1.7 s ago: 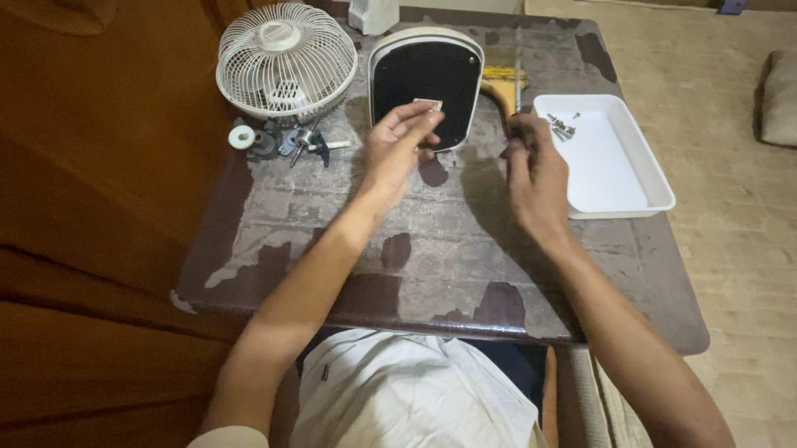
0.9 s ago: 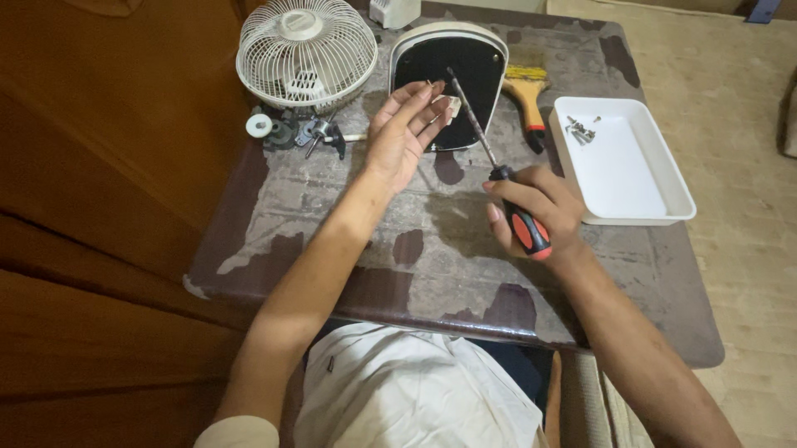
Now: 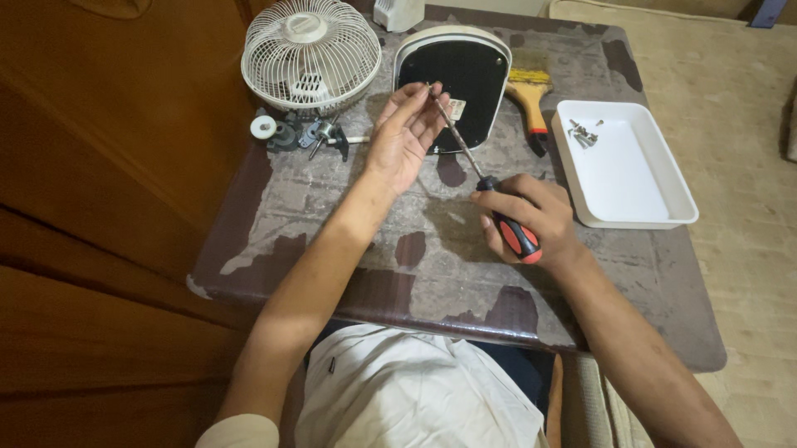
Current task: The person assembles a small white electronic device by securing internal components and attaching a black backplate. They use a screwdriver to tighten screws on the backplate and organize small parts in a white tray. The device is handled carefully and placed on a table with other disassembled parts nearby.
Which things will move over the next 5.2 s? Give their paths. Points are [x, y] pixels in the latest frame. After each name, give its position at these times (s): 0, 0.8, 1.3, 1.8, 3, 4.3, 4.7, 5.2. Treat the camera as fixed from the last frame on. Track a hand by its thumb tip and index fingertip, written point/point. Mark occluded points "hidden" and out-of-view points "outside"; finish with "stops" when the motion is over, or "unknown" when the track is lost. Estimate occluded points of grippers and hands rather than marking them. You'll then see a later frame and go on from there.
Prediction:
red and black screwdriver: [487, 184] [452, 171] [446, 165] [444, 161] [433, 151] [432, 140] [436, 137] [438, 134]
small metal screw: [431, 86] [420, 73] [416, 70] [416, 68] [412, 64] [406, 65] stops
left hand: [418, 96]/[418, 88] [411, 94]/[414, 71] [409, 92]/[410, 73] [407, 91]/[409, 72] [408, 90]/[400, 93] [405, 84]/[422, 79] [406, 85]/[423, 87] [399, 70]/[392, 36]
right hand: [485, 213]/[479, 197] [460, 255]/[459, 174] [458, 247]/[456, 181] [456, 241]/[457, 174] [434, 224]/[444, 191] [438, 212]/[438, 199] [437, 197]/[438, 184] [432, 189]/[443, 176]

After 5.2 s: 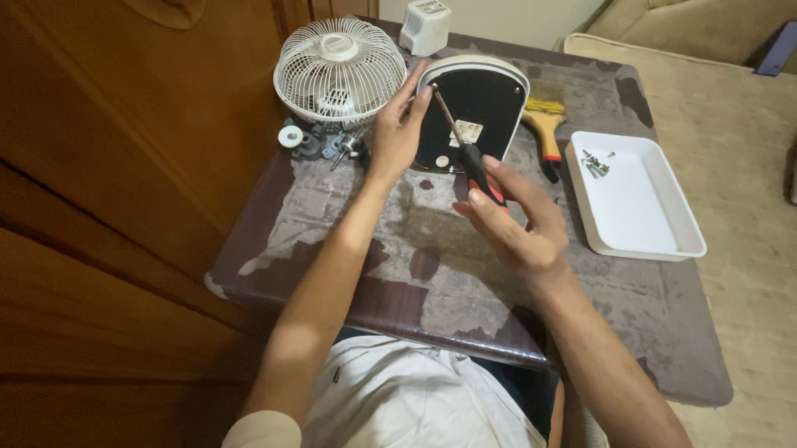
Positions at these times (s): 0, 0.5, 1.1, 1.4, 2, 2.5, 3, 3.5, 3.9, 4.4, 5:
left hand: [429, 92]/[425, 61] [428, 98]/[422, 63] [452, 104]/[424, 66] [454, 103]/[427, 80] [454, 106]/[427, 78] [454, 107]/[437, 77] [456, 109]/[437, 79] [455, 110]/[451, 104] [456, 114]/[459, 96] [451, 111]/[454, 92] [451, 111]/[453, 93]
right hand: [458, 204]/[473, 192] [467, 198]/[477, 190] [462, 209]/[462, 190] [456, 201]/[466, 186] [453, 199]/[467, 183] [454, 202]/[482, 186] [451, 210]/[469, 195] [457, 209]/[462, 198] [454, 209]/[459, 205] [470, 197]/[471, 190] [464, 214]/[450, 205]

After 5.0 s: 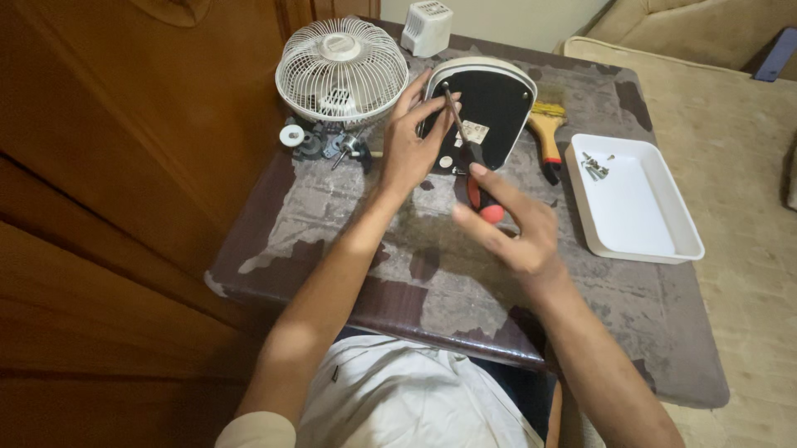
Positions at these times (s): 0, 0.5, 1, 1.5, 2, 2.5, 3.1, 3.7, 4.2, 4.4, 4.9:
right hand: [468, 216]/[455, 206] [468, 201]/[469, 192] [459, 220]/[454, 212] [466, 202]/[461, 194] [459, 192]/[479, 175] [461, 192]/[489, 175] [464, 188]/[503, 167] [467, 188]/[505, 163] [456, 186]/[499, 158] [454, 183]/[489, 161] [472, 192]/[491, 163]

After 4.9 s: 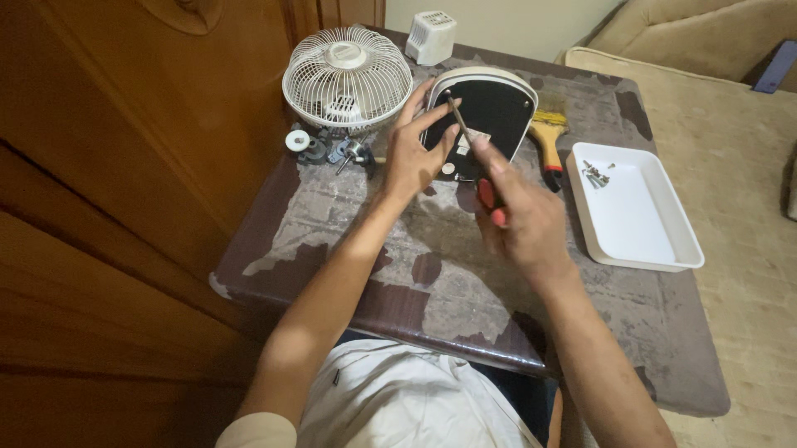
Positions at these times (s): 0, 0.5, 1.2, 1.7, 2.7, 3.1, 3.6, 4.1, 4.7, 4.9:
red and black screwdriver: [477, 149] [486, 154] [533, 163] [542, 187] [520, 211] [518, 214] [535, 190] stops
left hand: [457, 130]/[458, 100] [459, 134]/[460, 102] [506, 165]/[506, 145] [525, 219]/[534, 181] [520, 257]/[525, 201] [520, 258]/[523, 204] [559, 213]/[565, 191] [639, 150]/[645, 146] [620, 150]/[628, 137] [614, 155]/[621, 146]
right hand: [476, 196]/[496, 168] [479, 189]/[515, 168] [526, 190]/[555, 180] [520, 211]/[543, 203] [508, 270]/[515, 225] [510, 273]/[511, 224] [614, 217]/[605, 206] [653, 153]/[652, 141] [634, 152]/[640, 147] [630, 158]/[634, 150]

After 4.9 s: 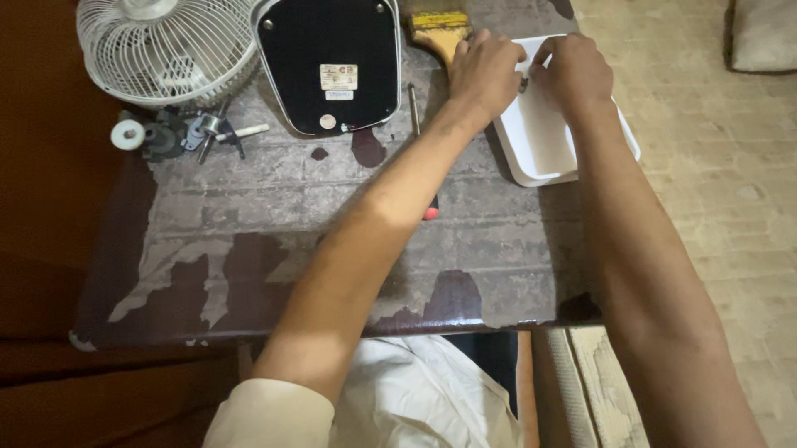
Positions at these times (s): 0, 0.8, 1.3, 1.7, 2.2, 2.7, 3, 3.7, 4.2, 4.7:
red and black screwdriver: [418, 134] [418, 134] [418, 134] [418, 134] [418, 134] [389, 171] [415, 139] [345, 215] [344, 219] [329, 239]
small metal screw: hidden hidden hidden hidden [316, 96] [258, 143] [259, 123] [249, 133] [250, 139] [268, 151]
left hand: [515, 76]/[521, 62] [499, 69]/[511, 63] [507, 83]/[516, 60] [453, 6]/outside [309, 99]/[331, 91] [253, 132]/[263, 128] [254, 132]/[266, 124] [239, 136]/[254, 126] [242, 137]/[258, 133] [259, 147]/[277, 151]
right hand: [537, 74]/[540, 63] [564, 70]/[556, 69] [566, 77]/[566, 76] [481, 19]/[499, 4] [321, 101]/[333, 72] [365, 170]/[401, 128] [388, 164]/[417, 128] [340, 244]/[323, 204] [337, 246]/[323, 206] [318, 261]/[298, 239]

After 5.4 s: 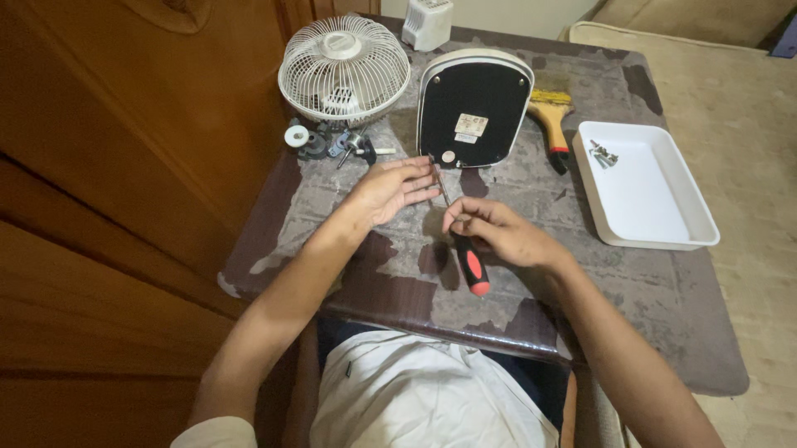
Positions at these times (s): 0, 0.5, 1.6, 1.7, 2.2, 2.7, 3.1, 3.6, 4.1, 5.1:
red and black screwdriver: [457, 228] [457, 224] [459, 204] [460, 203] [472, 186] [460, 190] [497, 174] [501, 170] [496, 171] [443, 212]
left hand: [419, 168]/[429, 162] [422, 166]/[431, 166] [428, 163]/[409, 112] [429, 161]/[412, 108] [424, 155]/[411, 117] [427, 146]/[417, 101] [429, 162]/[420, 111] [431, 160]/[420, 112] [430, 162]/[420, 112] [439, 170]/[417, 115]
right hand: [457, 227]/[446, 231] [456, 219]/[446, 225] [482, 266]/[444, 196] [477, 271]/[444, 190] [498, 221]/[487, 181] [467, 210]/[480, 197] [514, 177]/[539, 159] [516, 176]/[542, 166] [509, 178]/[534, 167] [440, 257]/[422, 250]

